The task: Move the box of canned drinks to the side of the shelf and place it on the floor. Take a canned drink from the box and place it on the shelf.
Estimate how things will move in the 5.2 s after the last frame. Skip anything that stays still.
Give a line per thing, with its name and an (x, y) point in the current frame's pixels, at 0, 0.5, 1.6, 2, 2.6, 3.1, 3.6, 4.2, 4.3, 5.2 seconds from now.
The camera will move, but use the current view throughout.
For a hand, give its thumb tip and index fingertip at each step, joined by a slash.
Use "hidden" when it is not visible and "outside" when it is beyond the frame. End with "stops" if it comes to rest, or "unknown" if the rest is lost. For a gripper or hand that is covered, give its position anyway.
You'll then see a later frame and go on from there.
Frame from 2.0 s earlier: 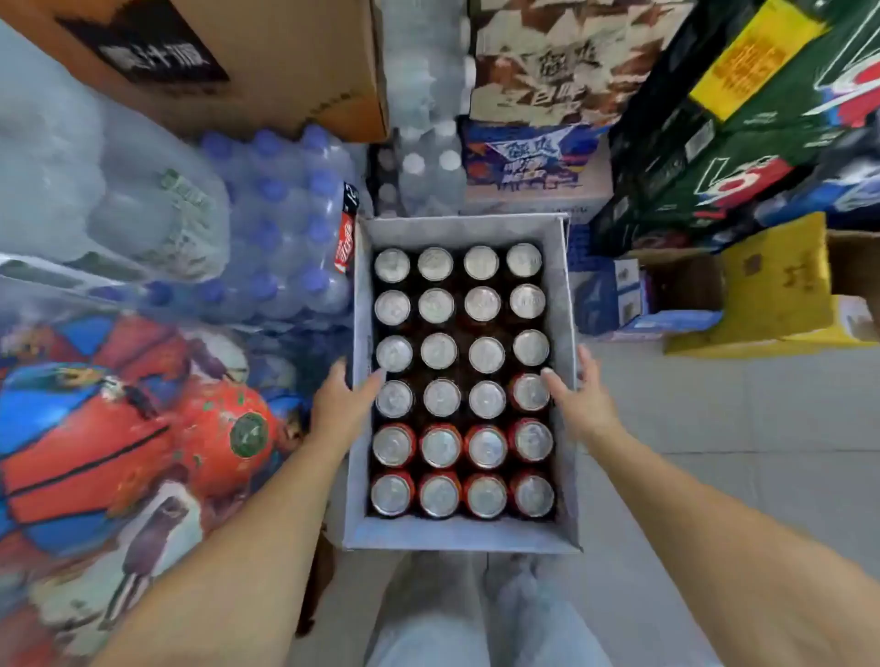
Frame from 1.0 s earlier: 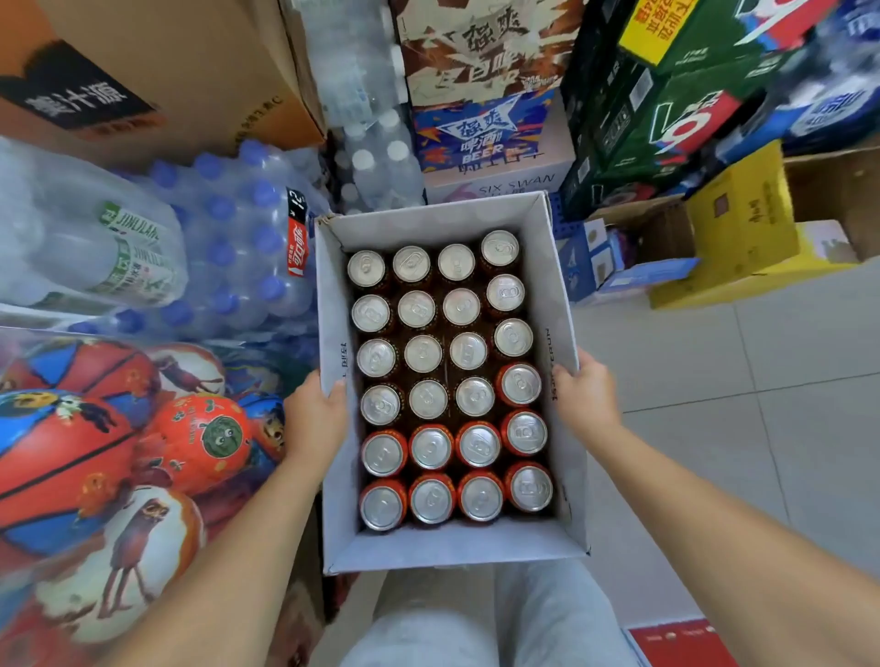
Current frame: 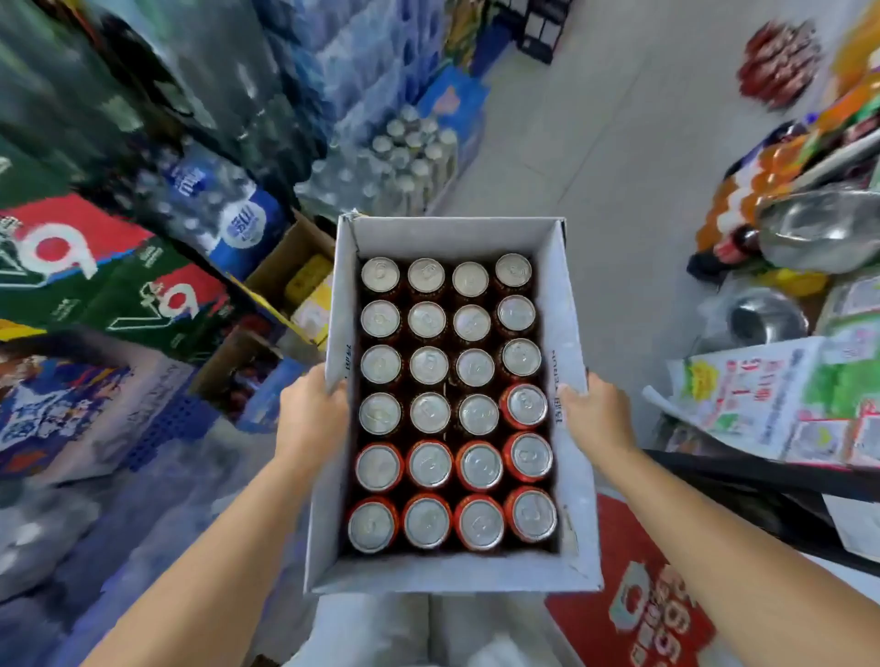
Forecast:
open white cardboard box: (451, 404) (603, 173) outside outside outside outside outside outside outside outside
red drink can: (477, 415) (631, 169) outside outside outside outside outside outside outside outside
red drink can: (429, 413) (596, 147) outside outside outside outside outside outside outside outside
red drink can: (474, 367) (640, 139) outside outside outside outside outside outside outside outside
red drink can: (429, 366) (608, 118) outside outside outside outside outside outside outside outside
red drink can: (472, 323) (656, 99) outside outside outside outside outside outside stops
red drink can: (426, 320) (625, 78) outside outside outside outside outside outside outside outside
red drink can: (381, 319) (590, 62) outside outside outside outside outside outside stops
red drink can: (381, 364) (573, 100) outside outside outside outside outside outside outside outside
left hand: (335, 381)/(338, 393) (534, 96)/(531, 109) outside outside outside outside outside outside outside outside
right hand: (566, 388)/(561, 394) (711, 183)/(704, 190) outside outside outside outside outside outside outside outside

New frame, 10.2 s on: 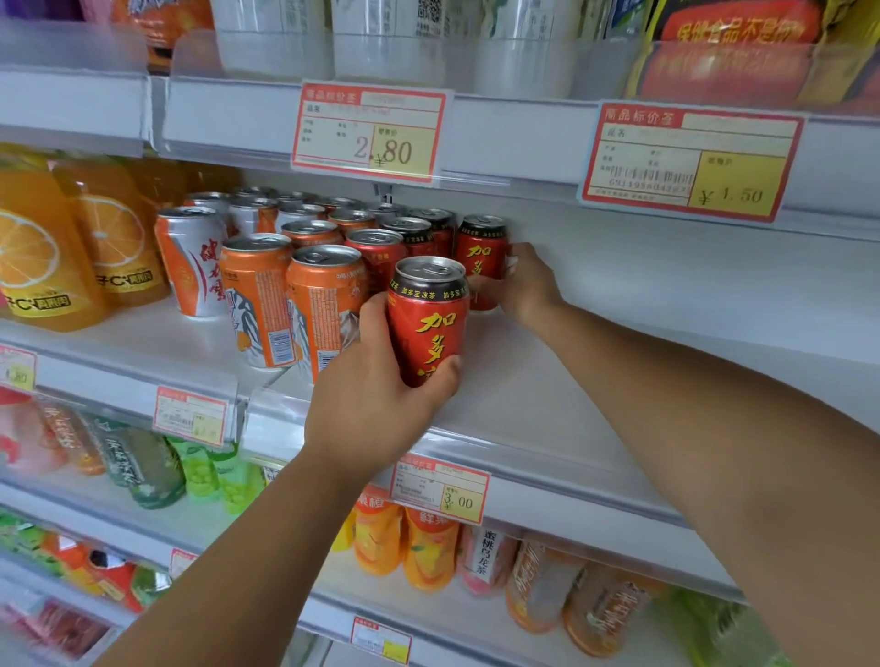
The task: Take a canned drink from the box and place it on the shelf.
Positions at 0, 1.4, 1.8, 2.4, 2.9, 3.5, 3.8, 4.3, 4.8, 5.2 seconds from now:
red drink can: (428, 323) (459, 288) (463, 278) stops
left hand: (456, 356)/(400, 299) (353, 429)/(336, 394) (353, 425)/(332, 397) (195, 598)/(198, 560) outside outside outside outside outside outside
right hand: (464, 280)/(499, 255) (432, 305)/(474, 279) (441, 293)/(477, 270) (430, 446)/(430, 409) outside outside outside outside outside outside

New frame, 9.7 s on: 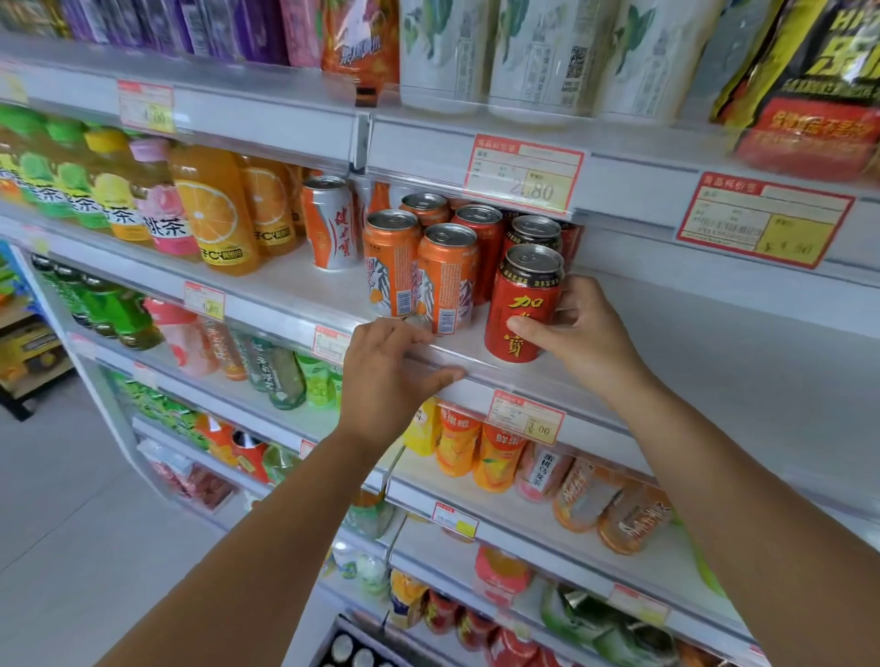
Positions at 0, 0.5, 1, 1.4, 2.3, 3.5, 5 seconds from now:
red drink can: (524, 303) (508, 292) stops
red drink can: hidden hidden outside outside outside (361, 584) (704, 341)
red drink can: hidden hidden outside outside outside (279, 572) (599, 325)
left hand: (461, 371)/(429, 343) (462, 369)/(428, 346) (365, 466)/(355, 433) outside outside (315, 602)/(285, 535) (617, 359)/(574, 286)
right hand: (509, 320)/(542, 281) (497, 311)/(532, 284) (501, 427)/(503, 409) outside/(376, 657) outside (353, 617)/(375, 547) (697, 363)/(730, 300)

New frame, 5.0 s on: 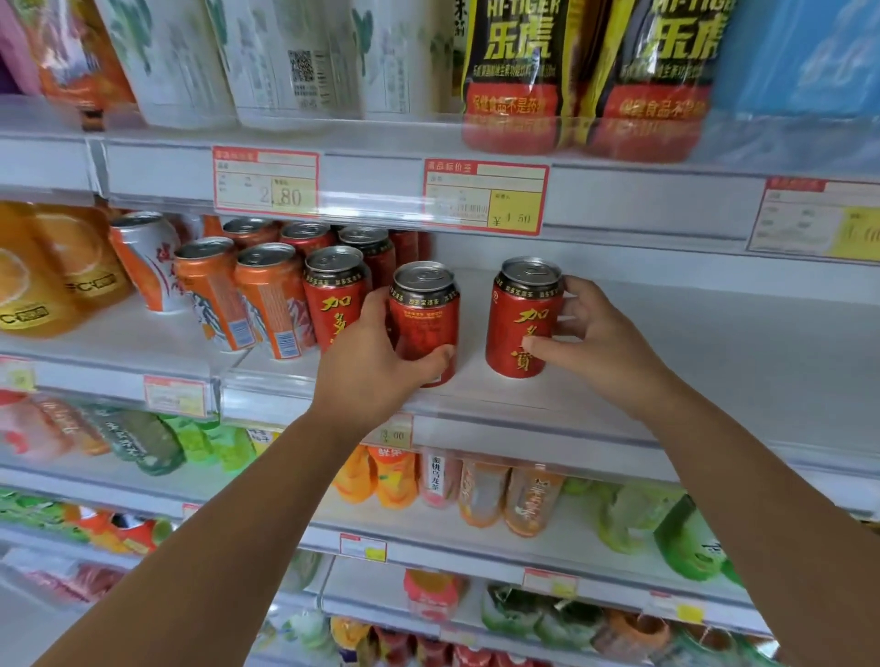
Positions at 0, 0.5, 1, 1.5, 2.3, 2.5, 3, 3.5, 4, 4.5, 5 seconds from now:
red drink can: (524, 318) (464, 256) (457, 241) (452, 236) (452, 236) (452, 236) hidden hidden hidden hidden hidden
red drink can: (425, 320) (414, 320) (417, 321) (416, 320) (429, 311) (437, 287) (442, 257) (321, 371) hidden hidden hidden
left hand: (451, 350)/(403, 287) (445, 343)/(380, 288) (443, 345)/(381, 286) (446, 346)/(376, 285) (382, 406)/(353, 373) (381, 406)/(352, 375) (380, 407)/(353, 373) (219, 627)/(209, 584) outside outside outside
right hand: (523, 340)/(545, 276) (454, 274)/(481, 237) (448, 252)/(477, 235) (473, 282)/(458, 263) (408, 338)/(442, 294) (423, 312)/(456, 274) (426, 273)/(463, 248) (302, 542)/(291, 511) outside outside outside

